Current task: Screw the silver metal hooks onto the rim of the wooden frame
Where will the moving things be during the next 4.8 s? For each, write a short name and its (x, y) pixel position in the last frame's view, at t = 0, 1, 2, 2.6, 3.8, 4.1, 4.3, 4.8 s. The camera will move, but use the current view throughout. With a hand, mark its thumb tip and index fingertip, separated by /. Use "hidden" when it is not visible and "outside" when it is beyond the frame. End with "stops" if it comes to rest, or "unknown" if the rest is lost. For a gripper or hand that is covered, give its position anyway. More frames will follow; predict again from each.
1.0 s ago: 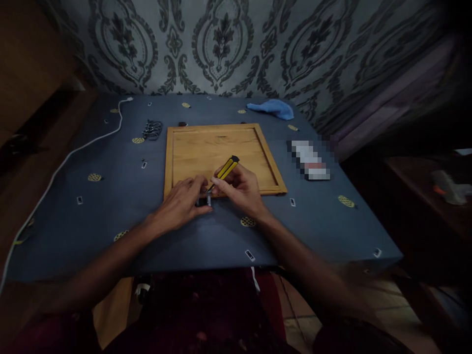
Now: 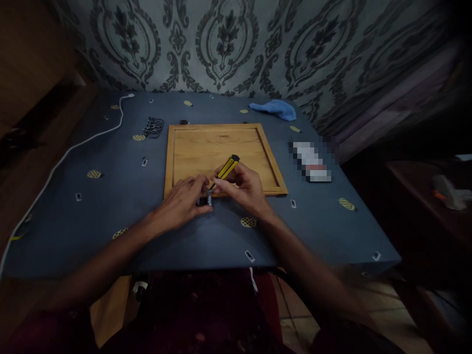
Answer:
yellow and black screwdriver: (223, 172) (223, 174) (221, 174) (219, 173) (218, 169) (216, 169) stops
left hand: (210, 207)/(208, 190) (210, 207)/(207, 190) (210, 207)/(207, 189) (209, 207)/(209, 187) (230, 169)/(228, 167) (227, 170)/(224, 167) stops
right hand: (210, 182)/(217, 177) (210, 183)/(220, 175) (207, 182)/(217, 184) (208, 182)/(215, 190) (209, 191)/(209, 184) (203, 213)/(207, 182) (201, 209)/(205, 184) (204, 206)/(206, 187)

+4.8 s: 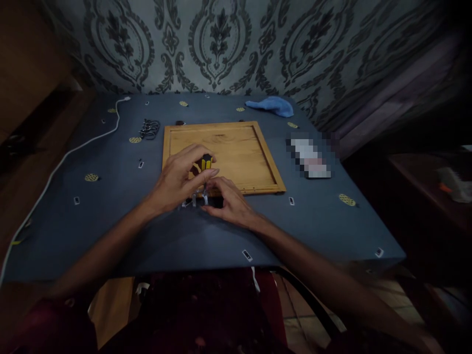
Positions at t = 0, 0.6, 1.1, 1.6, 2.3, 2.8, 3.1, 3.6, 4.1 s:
yellow and black screwdriver: (206, 168) (205, 166) (206, 166) (206, 165) (212, 169) (209, 166) (202, 159) (203, 167) (204, 170)
left hand: (218, 169)/(215, 165) (213, 170)/(213, 158) (213, 167)/(216, 153) (211, 169)/(218, 156) (225, 174)/(223, 157) (220, 170)/(220, 156) (213, 161)/(214, 143) (212, 168)/(212, 154) (214, 170)/(213, 158)

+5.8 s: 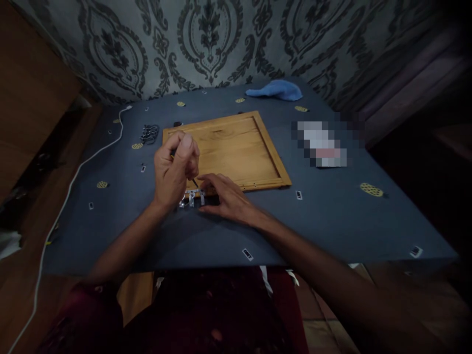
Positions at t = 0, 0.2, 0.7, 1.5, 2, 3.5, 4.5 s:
yellow and black screwdriver: (188, 170) (189, 171) (192, 172) (195, 174) (159, 165) (163, 179) (163, 179)
left hand: (194, 134)/(193, 157) (198, 136)/(196, 159) (201, 141)/(200, 162) (209, 145)/(206, 167) (156, 141)/(155, 150) (138, 159)/(132, 157) (147, 169)/(142, 165)

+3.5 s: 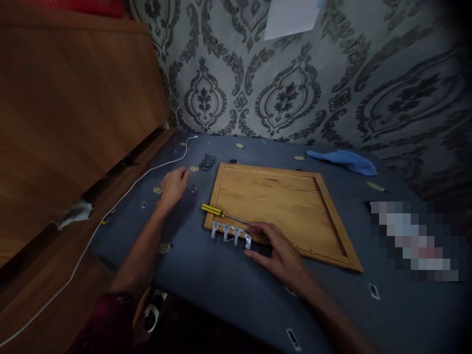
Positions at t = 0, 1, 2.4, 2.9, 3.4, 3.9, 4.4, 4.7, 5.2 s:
yellow and black screwdriver: (222, 213) (222, 213) (222, 213) (222, 213) (222, 213) (222, 213) (222, 213) (239, 214) (225, 213)
left hand: (194, 179)/(189, 176) (195, 190)/(191, 184) (254, 230)/(250, 226) (255, 230)/(250, 226) (252, 232)/(250, 231) (251, 233)/(254, 232) (254, 236)/(253, 232) (245, 215)/(236, 214) (223, 217)/(217, 209)
right hand: (246, 248)/(247, 228) (242, 250)/(245, 226) (239, 249)/(247, 223) (243, 249)/(247, 225) (241, 249)/(250, 215) (241, 249)/(252, 211) stops

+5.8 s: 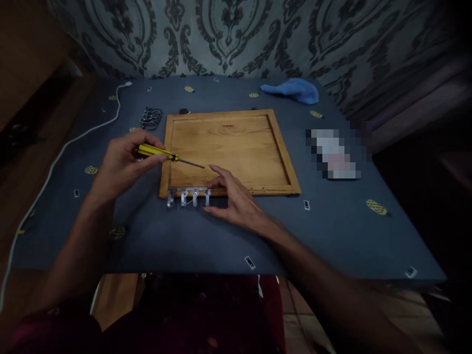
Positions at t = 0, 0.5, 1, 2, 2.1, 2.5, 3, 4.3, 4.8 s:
yellow and black screwdriver: (166, 154) (173, 114) (200, 152) (206, 159) (206, 158) (205, 160) (207, 160) (211, 170) (209, 167)
left hand: (171, 157)/(162, 152) (189, 115)/(162, 83) (204, 155)/(209, 138) (208, 162)/(217, 149) (207, 162)/(216, 151) (213, 166)/(218, 153) (215, 166)/(222, 149) (225, 176)/(229, 158) (223, 173)/(226, 157)

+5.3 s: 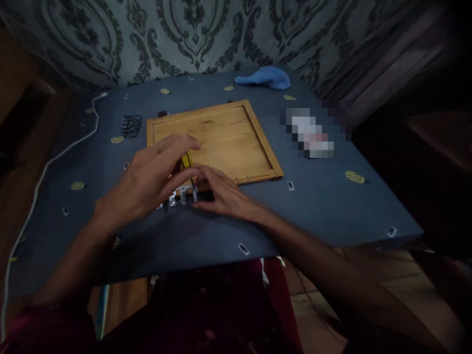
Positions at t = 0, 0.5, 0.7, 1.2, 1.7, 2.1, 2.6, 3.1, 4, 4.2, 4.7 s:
yellow and black screwdriver: (187, 164) (178, 161) (184, 164) (187, 165) (185, 166) (186, 167) (191, 171) (191, 168) (183, 162) (186, 165) (187, 166)
left hand: (197, 169)/(201, 151) (185, 166)/(195, 144) (187, 167)/(197, 149) (190, 168)/(199, 147) (192, 169)/(199, 151) (193, 168)/(200, 151) (200, 176)/(205, 160) (200, 174)/(204, 157) (191, 168)/(198, 150) stops

